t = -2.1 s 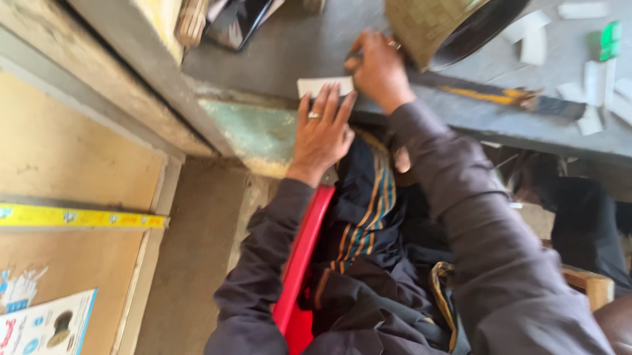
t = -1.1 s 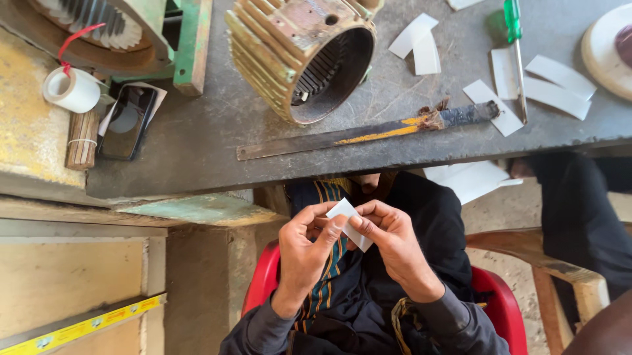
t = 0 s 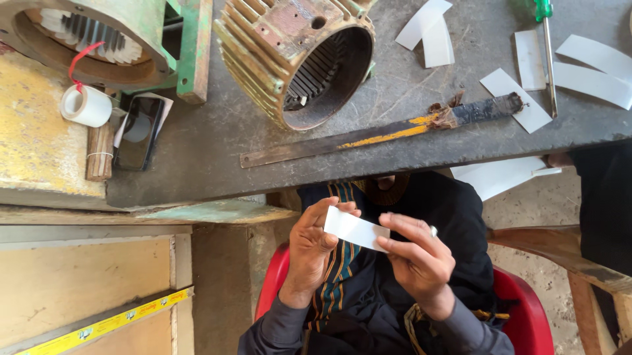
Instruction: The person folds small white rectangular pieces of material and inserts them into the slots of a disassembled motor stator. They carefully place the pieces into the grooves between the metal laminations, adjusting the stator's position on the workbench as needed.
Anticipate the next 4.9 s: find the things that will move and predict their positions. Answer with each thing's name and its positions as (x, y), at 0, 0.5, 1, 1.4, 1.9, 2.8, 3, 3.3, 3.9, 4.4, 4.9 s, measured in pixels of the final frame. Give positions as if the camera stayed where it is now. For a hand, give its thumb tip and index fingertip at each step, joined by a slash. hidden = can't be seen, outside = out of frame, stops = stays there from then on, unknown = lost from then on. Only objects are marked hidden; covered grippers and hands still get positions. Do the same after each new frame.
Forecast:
white insulation paper strip: (357, 230) (357, 235) (363, 236) (365, 231) (367, 234) (374, 234) (372, 234) (365, 227) (340, 109) stops
left hand: (335, 241)/(338, 200) (343, 253)/(349, 213) (346, 247)/(352, 222) (346, 243)/(344, 211) (349, 234)/(343, 219) (349, 231)/(350, 221) (346, 230)/(348, 222) (338, 221)/(339, 216) (209, 96)/(206, 81) (223, 94)/(223, 84) (224, 147)/(249, 153)
right hand: (366, 246)/(377, 231) (346, 252)/(359, 214) (353, 247)/(361, 222) (359, 242)/(366, 219) (351, 245)/(363, 215) (356, 234)/(361, 220) (352, 232)/(359, 219) (343, 221)/(351, 209) (328, 104)/(330, 97) (324, 101)/(327, 95) (330, 98)/(333, 94)

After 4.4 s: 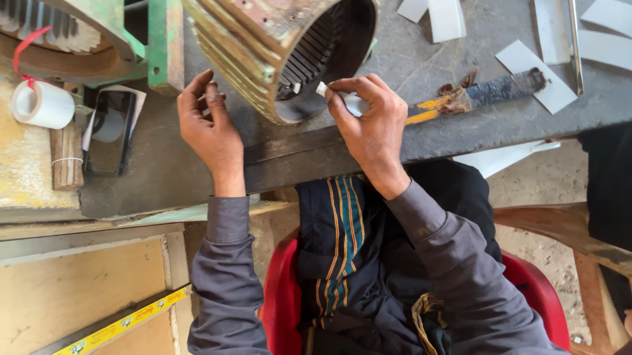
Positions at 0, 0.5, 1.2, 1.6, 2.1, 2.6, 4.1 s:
white insulation paper strip: (347, 100) (352, 100) (350, 109) (340, 101) (325, 102) (322, 103) (317, 103)
left hand: (209, 86)/(208, 73) (217, 167)/(247, 165) (444, 317)/(430, 315) (275, 182)/(278, 183) (255, 231)/(269, 225) (266, 267)/(280, 259) (179, 326)/(247, 291)
right hand: (330, 92)/(334, 84) (338, 88)/(340, 84) (334, 100)/(336, 95) (323, 94)/(326, 89) (312, 96)/(314, 91) (310, 93)/(314, 89) (304, 96)/(308, 88)

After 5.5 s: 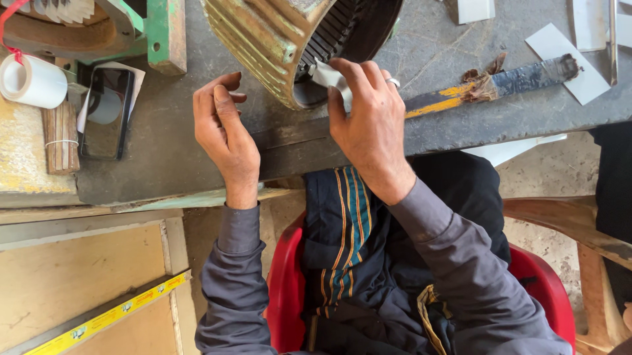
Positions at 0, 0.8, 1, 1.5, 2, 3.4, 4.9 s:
white insulation paper strip: (332, 79) (376, 175) (379, 175) (386, 179) (371, 113) (343, 78) (339, 78)
left hand: (220, 91)/(235, 80) (363, 191)/(358, 166) (354, 186)/(347, 170) (346, 176)/(335, 149) (209, 124)/(209, 95) (346, 135)/(315, 71) (345, 128)/(313, 63)
right hand: (335, 90)/(338, 64) (381, 173)/(363, 151) (367, 198)/(373, 152) (360, 181)/(370, 163) (361, 112)/(367, 103) (333, 71)/(336, 63) (332, 71)/(334, 62)

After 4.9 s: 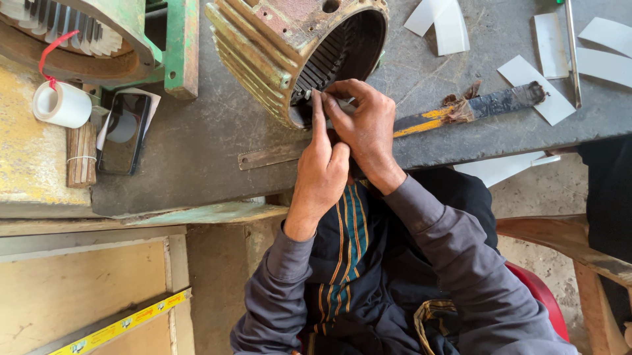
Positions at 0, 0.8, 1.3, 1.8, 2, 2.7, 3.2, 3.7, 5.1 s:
left hand: (340, 145)/(312, 88) (259, 157)/(257, 128) (263, 146)/(260, 121) (264, 147)/(260, 122) (264, 146)/(261, 122) (267, 146)/(264, 122) (246, 125)/(243, 100) (211, 44)/(241, 30) (207, 49)/(231, 28)
right hand: (328, 95)/(330, 87) (322, 93)/(327, 89) (319, 101)/(323, 88) (318, 109)/(328, 83) (321, 108)/(327, 91) (318, 102)/(329, 92) (324, 105)/(334, 91) (322, 120)/(344, 81) (323, 98)/(335, 92)

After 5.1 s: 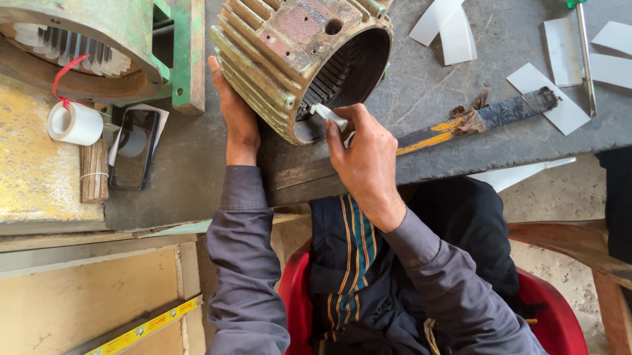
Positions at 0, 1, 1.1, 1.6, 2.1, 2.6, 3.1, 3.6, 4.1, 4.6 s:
white insulation paper strip: (330, 115) (325, 113) (325, 113) (322, 116) (320, 113) (319, 112) (317, 112) (315, 109) (315, 109) (320, 105)
finned olive motor stator: (301, 65) (302, 66) (303, 67) (303, 68) (303, 67) (302, 67) (301, 70) (298, 68) (291, 71) (288, 69)
left hand: (211, 71)/(235, 47) (217, 76)/(218, 58) (217, 77)/(219, 58) (214, 75)/(228, 53) (214, 76)/(221, 57) (212, 77)/(229, 56) (211, 75)/(237, 55) (212, 78)/(226, 56) (215, 80)/(223, 59) (209, 82)/(230, 58)
right hand: (327, 120)/(339, 113) (326, 116)/(334, 109) (321, 118)/(332, 108) (319, 126)/(338, 115) (321, 121)/(333, 111) (327, 113)/(330, 106) (324, 114)/(329, 107) (322, 109)/(328, 106) (324, 108)/(330, 106) (328, 105)/(334, 103)

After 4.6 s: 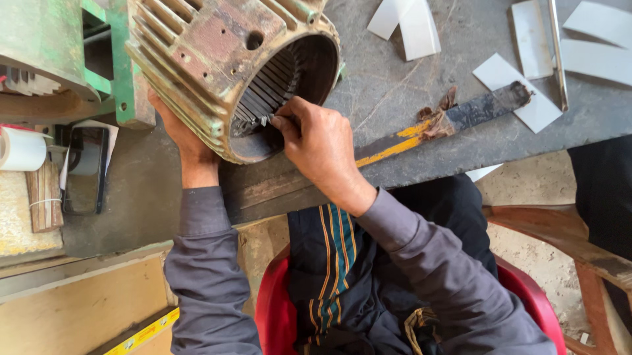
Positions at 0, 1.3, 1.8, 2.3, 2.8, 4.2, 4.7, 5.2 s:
left hand: (147, 97)/(171, 64) (150, 101)/(165, 69) (158, 94)/(165, 71) (143, 81)/(166, 57) (148, 77)/(161, 47) (146, 89)/(172, 59) (163, 86)/(178, 74) (157, 86)/(181, 71)
right hand: (275, 120)/(282, 116) (271, 125)/(280, 115) (267, 119)/(288, 111) (271, 119)/(293, 112) (274, 119)/(295, 111) (269, 120)/(274, 113) stops

